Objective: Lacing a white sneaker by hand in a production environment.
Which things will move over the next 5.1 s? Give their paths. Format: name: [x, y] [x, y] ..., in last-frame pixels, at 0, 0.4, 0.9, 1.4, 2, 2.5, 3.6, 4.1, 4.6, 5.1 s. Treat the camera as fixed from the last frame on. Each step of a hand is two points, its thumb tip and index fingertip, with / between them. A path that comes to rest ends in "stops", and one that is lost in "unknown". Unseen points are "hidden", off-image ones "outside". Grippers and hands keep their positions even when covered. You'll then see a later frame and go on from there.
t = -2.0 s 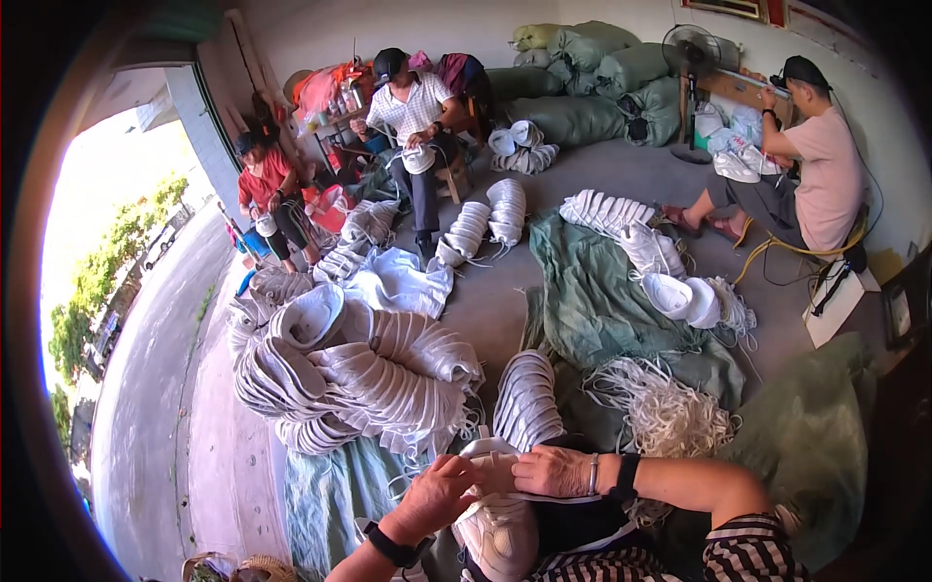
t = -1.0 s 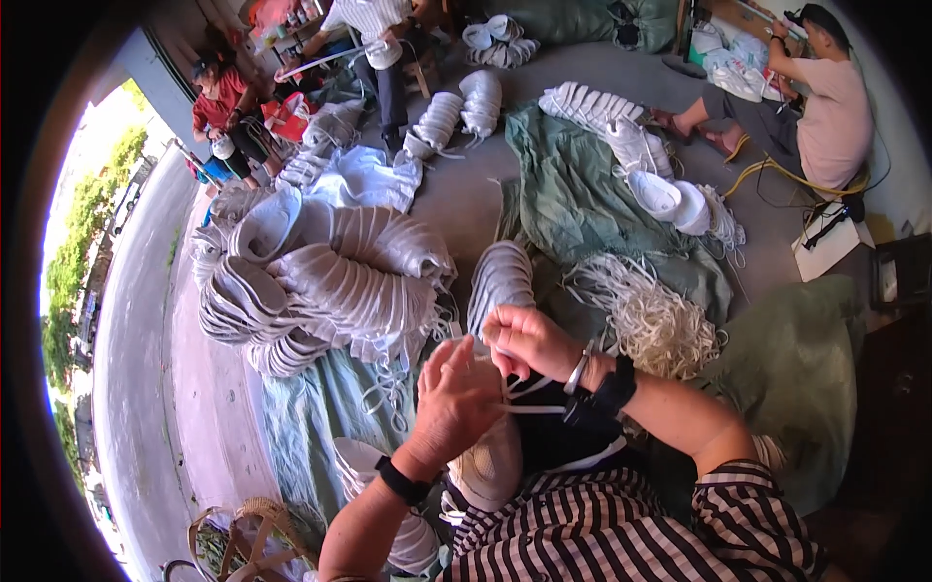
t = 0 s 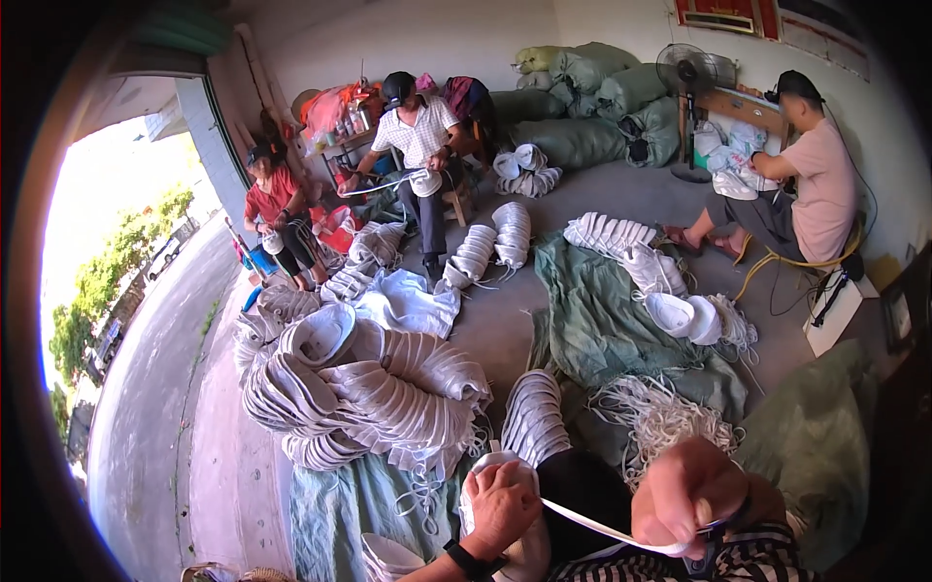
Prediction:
white shoelace: [590, 524] [579, 537] [567, 541] [578, 543] [511, 508] [504, 517] [523, 498] [595, 455] [601, 492] [509, 493]
left hand: [536, 504]/[528, 501] [536, 503]/[528, 492] [539, 501]/[531, 480] [497, 508]/[497, 485] [482, 514]/[486, 500] [479, 512]/[481, 501] [500, 516]/[492, 514] [496, 512]/[490, 509] [540, 511]/[540, 508] [357, 475]/[370, 497]
right hand: [713, 517]/[687, 543] outside outside [660, 517]/[658, 504] [518, 497]/[515, 492] [490, 501]/[486, 494] [554, 490]/[553, 503] [746, 315]/[750, 319] [832, 304]/[830, 339] [765, 338]/[755, 331]

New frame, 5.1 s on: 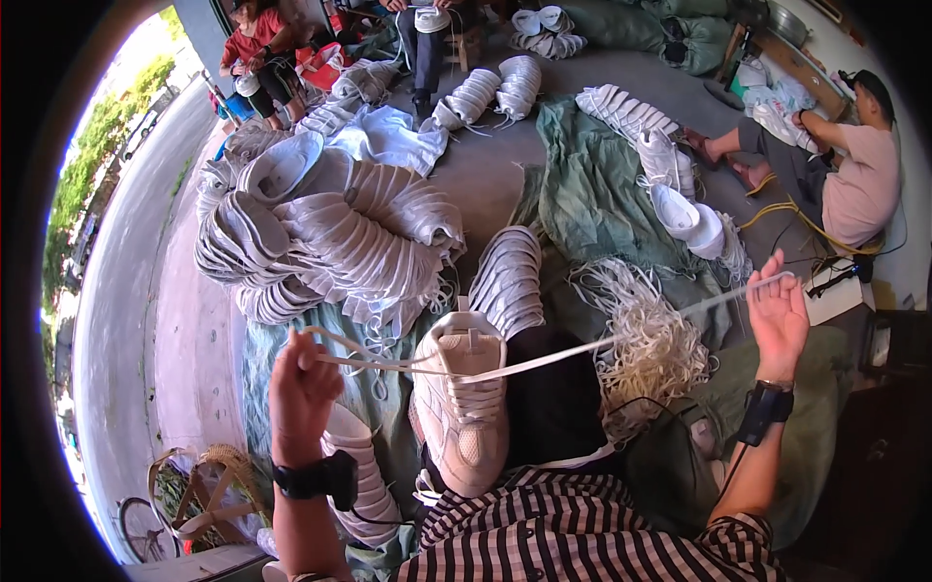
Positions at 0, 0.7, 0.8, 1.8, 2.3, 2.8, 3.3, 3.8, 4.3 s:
white shoelace: [478, 378] [478, 382] [475, 381] [458, 385] [431, 386] [436, 389] [442, 390] [477, 381] [481, 385]
left hand: [288, 337]/[302, 367] [246, 391]/[257, 389] [281, 386]/[288, 383] [373, 375]/[381, 380] [262, 389]/[270, 390] [245, 420]/[248, 414] [257, 433]/[264, 434] [280, 422]/[286, 413] [429, 395]/[432, 395]
right hand: [795, 280]/[788, 267] [550, 349]/[545, 334] [527, 361]/[526, 356] [515, 374]/[511, 367] [505, 376]/[507, 371] [499, 372]/[503, 364] [487, 356]/[490, 351] [644, 196]/[635, 197] [521, 379]/[517, 389]

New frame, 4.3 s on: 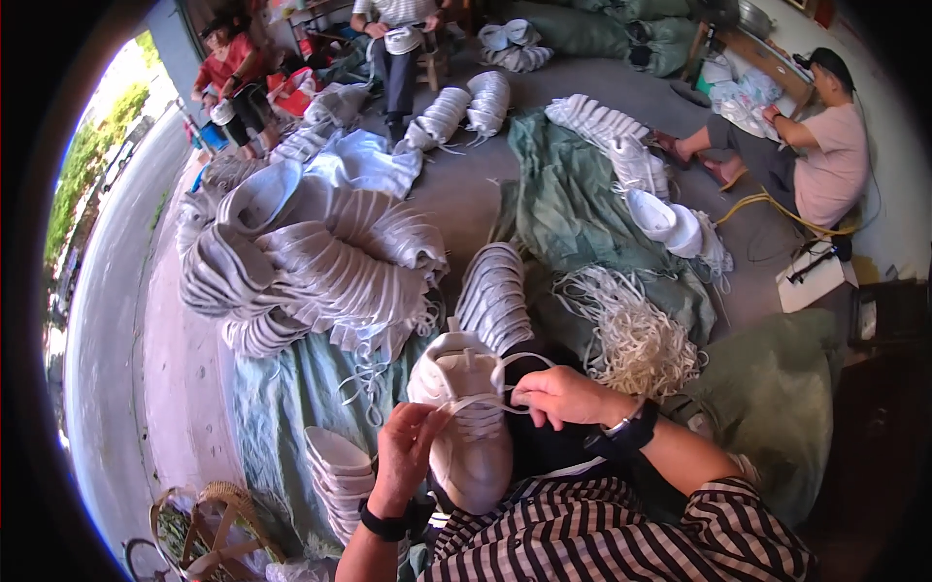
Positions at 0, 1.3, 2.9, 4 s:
white shoelace: [481, 403] [478, 402] [453, 416] [481, 379]
left hand: [430, 417]/[433, 417] [434, 402]/[445, 414] [437, 406]/[431, 387] [448, 416]/[454, 396]
right hand: [520, 393]/[516, 404] [521, 383]/[515, 398] [441, 392]/[433, 384] [523, 330]/[525, 336]

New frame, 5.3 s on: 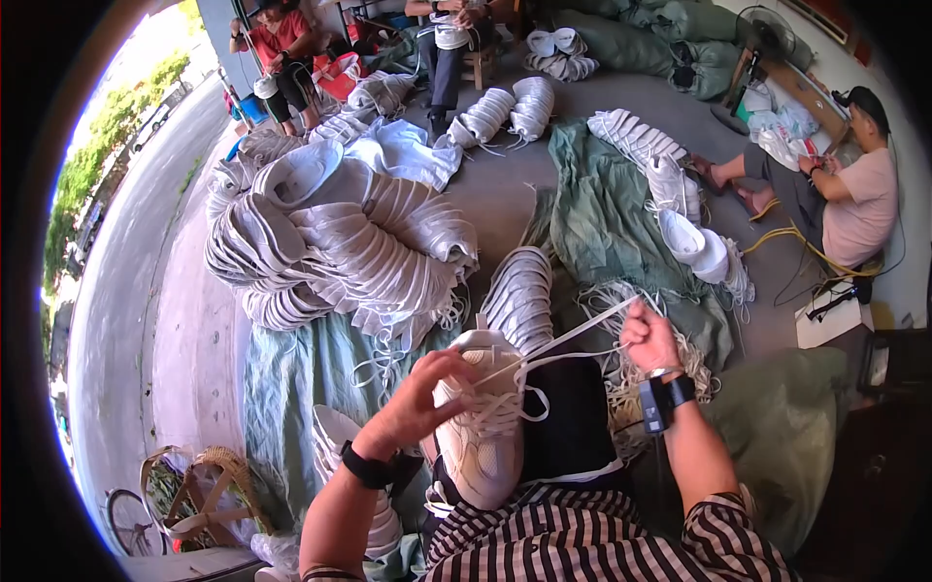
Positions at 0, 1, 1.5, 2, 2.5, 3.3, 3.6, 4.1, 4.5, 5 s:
white shoelace: [513, 371] [497, 382] [489, 389] [483, 393] [488, 395] [492, 391] [492, 395] [496, 392] [493, 398] [485, 402]
left hand: [468, 405]/[473, 375] [383, 364]/[394, 362] [301, 367]/[310, 360] [296, 375]/[308, 365] [377, 380]/[393, 381] [446, 390]/[452, 394] [455, 386]/[462, 399] [452, 387]/[460, 403] [453, 387]/[461, 401] [458, 384]/[448, 389]
right hand: [634, 297]/[632, 301] [645, 301]/[642, 302] [543, 364]/[539, 356] [537, 383]/[541, 383] [537, 384]/[539, 382] [524, 375]/[521, 367] [516, 382]/[516, 375] [543, 289]/[547, 297] [529, 387]/[537, 381] [474, 374]/[464, 370]

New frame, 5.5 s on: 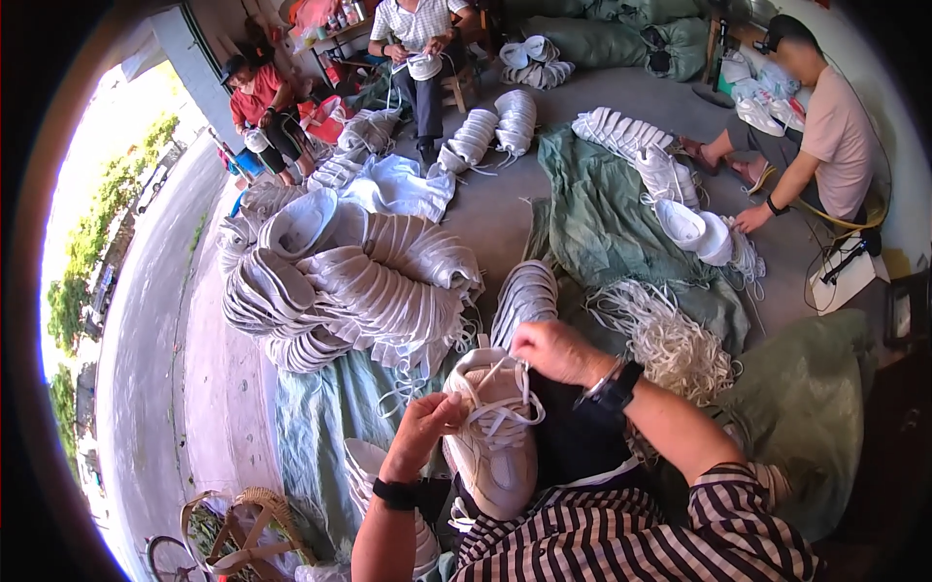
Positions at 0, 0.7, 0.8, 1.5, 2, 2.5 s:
white sneaker upper: [491, 431] [491, 429] [490, 430] [440, 458] [430, 454] [383, 452]
white shoelace: [498, 409] [500, 411] [499, 412] [435, 440] [421, 437] [355, 446]
left hand: [456, 395]/[463, 414] [449, 419]/[465, 427] [448, 417]/[463, 423] [399, 452]/[400, 451] [380, 402]/[393, 398] [353, 411]/[377, 391]
right hand: [520, 350]/[524, 348] [540, 407]/[543, 401] [544, 407]/[542, 400] [582, 399]/[568, 377] [598, 394]/[588, 369] [583, 388]/[572, 364]

